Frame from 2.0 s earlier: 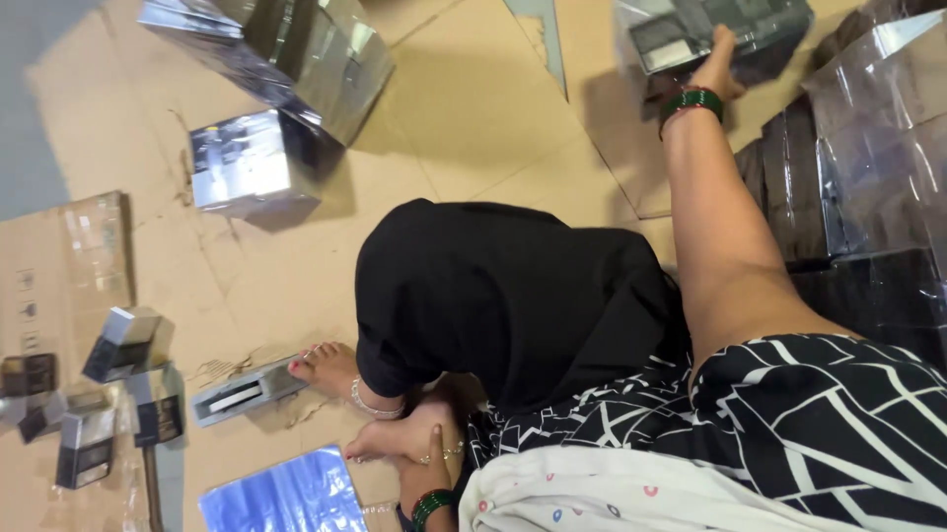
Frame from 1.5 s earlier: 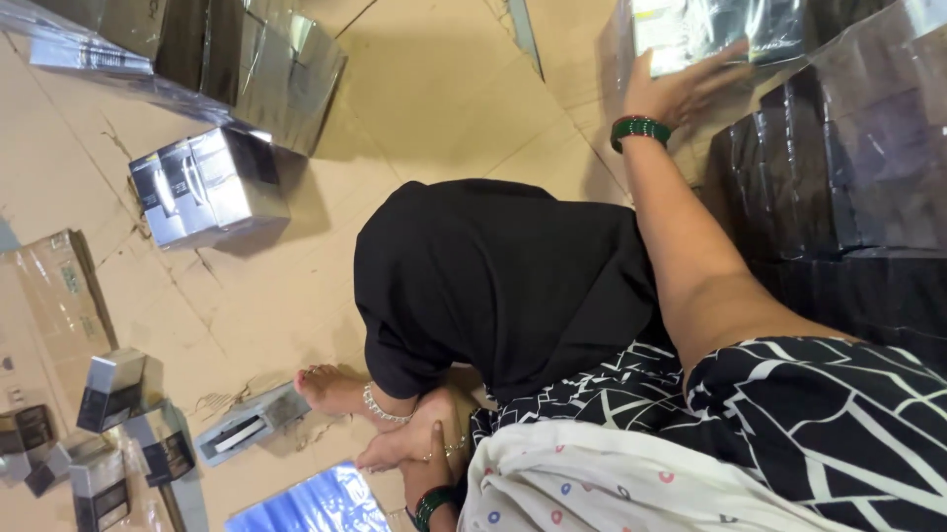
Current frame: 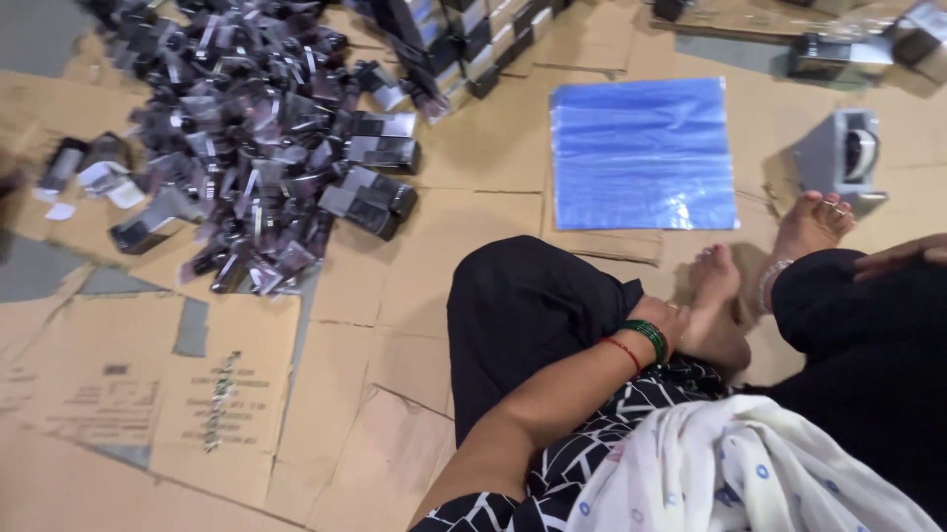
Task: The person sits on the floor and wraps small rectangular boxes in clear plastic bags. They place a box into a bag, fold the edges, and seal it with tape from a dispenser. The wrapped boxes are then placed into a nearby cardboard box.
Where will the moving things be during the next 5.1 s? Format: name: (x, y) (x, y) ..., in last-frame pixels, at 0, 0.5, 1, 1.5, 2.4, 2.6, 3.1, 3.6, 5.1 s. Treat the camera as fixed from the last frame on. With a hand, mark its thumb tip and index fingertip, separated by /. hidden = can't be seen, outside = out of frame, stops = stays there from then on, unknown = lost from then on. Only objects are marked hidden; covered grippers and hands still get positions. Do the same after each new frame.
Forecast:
stack of blue-tinted plastic bags: (642, 154) (642, 154) (642, 154) (642, 154) (653, 154) (655, 152) (658, 148) (612, 144) (588, 177)
left hand: (669, 344)/(678, 315) (702, 288)/(687, 273) (692, 247)/(683, 234) (580, 187)/(563, 187) (588, 173)/(574, 181) (605, 187)/(576, 164) (606, 160)/(599, 155) (553, 172)/(539, 154) (598, 225)/(596, 219)
right hand: (734, 270)/(729, 257) (747, 267)/(733, 262) (727, 251)/(711, 255) (716, 251)/(696, 259) (708, 243)/(687, 256) (708, 247)/(690, 263) (716, 259)/(708, 279) (709, 269)/(710, 265) (763, 273)/(739, 274)

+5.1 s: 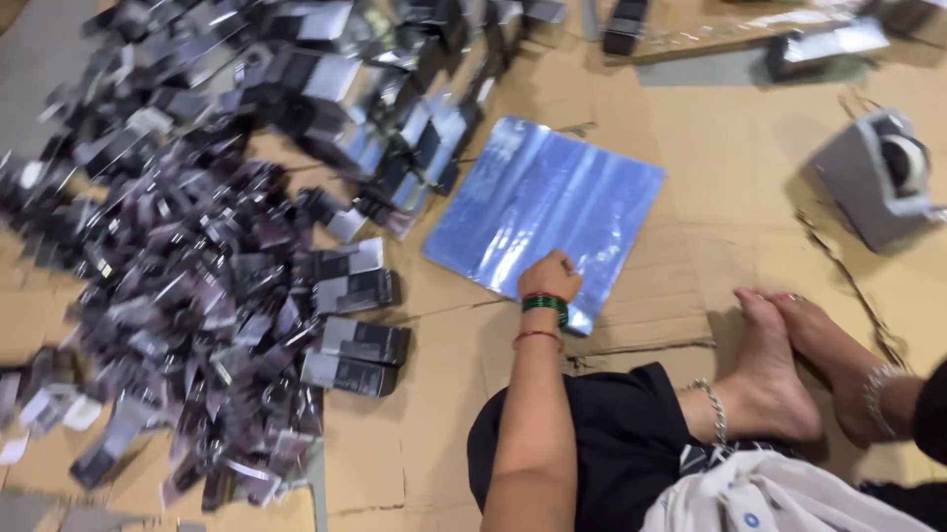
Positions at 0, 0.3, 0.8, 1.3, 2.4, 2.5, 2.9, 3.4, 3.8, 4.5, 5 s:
small black and silver box: hidden hidden hidden hidden (640, 152) (688, 174) (695, 200) (675, 209) (665, 242) (658, 245) (685, 274)
small black and silver box: hidden hidden hidden hidden (641, 115) (696, 144) (720, 167) stops
left hand: (572, 276)/(568, 268) (557, 267)/(561, 264) (558, 287)/(569, 277) (562, 284)/(566, 270) (548, 278)/(565, 258) (547, 279)/(568, 259) (562, 290)/(561, 260) (562, 288)/(561, 259) stops
right hand: (770, 291)/(742, 292) (775, 285)/(751, 294) (759, 314)/(748, 288) (680, 276)/(686, 260) (631, 185)/(666, 106) (668, 210)/(712, 141) (669, 243)/(695, 191) (699, 197)/(665, 202) (686, 215)/(677, 227) (662, 239)/(664, 245) (663, 243)/(634, 235)

